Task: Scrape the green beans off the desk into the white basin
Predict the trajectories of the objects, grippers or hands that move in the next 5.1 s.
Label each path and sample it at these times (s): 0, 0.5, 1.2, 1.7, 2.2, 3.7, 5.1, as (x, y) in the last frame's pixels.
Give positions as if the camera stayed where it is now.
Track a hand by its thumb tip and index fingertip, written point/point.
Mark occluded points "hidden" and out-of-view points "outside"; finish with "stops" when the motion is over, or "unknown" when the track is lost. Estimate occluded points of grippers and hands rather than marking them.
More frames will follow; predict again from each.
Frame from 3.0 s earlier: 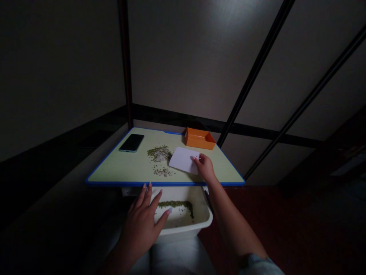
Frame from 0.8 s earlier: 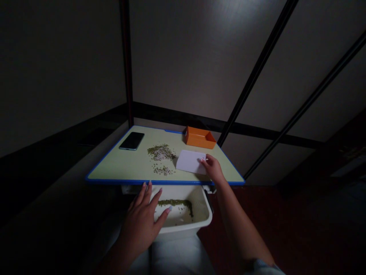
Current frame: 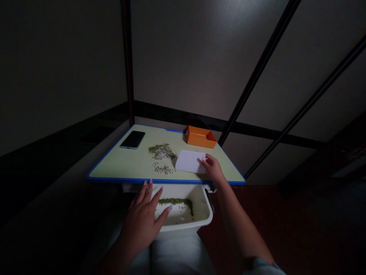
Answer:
white plastic scraper card: (190, 161) (189, 162) (189, 161) (186, 160) (188, 162) (190, 166) (205, 164)
right hand: (199, 159)/(200, 161) (197, 159)/(198, 162) (197, 158)/(199, 162) (194, 158)/(196, 160) (197, 159)/(198, 161) (198, 163)/(199, 164) (215, 166)/(214, 165)

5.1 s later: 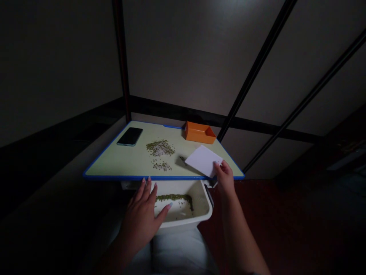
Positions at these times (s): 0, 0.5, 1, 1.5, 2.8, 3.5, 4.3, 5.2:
white plastic scraper card: (204, 160) (217, 163) (211, 164) (218, 164) (214, 167) stops
left hand: (165, 204)/(156, 187) (166, 205)/(156, 186) (168, 213)/(157, 185) (168, 216)/(160, 184) (167, 220)/(160, 185) (167, 223)/(159, 185) (162, 212)/(160, 185) (155, 216)/(163, 186)
right hand: (214, 162)/(213, 161) (227, 169)/(225, 170) (222, 172)/(220, 174) (226, 176)/(226, 182) (222, 176)/(223, 180) stops

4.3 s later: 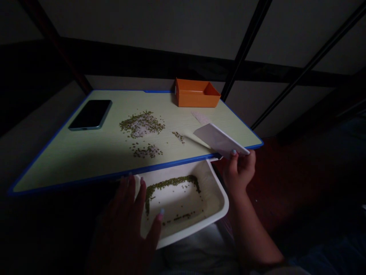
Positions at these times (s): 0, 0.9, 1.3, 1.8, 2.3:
white plastic scraper card: (220, 140) (222, 140) (222, 139) (214, 143) (225, 107)
left hand: (156, 215)/(145, 182) (146, 225)/(148, 186) (146, 225)/(146, 186) (148, 218)/(144, 184) (147, 201)/(140, 179)
right hand: (233, 153)/(235, 157) (237, 153)/(237, 155) (235, 154)/(236, 158) (226, 158)/(226, 156) (241, 124)/(241, 136)

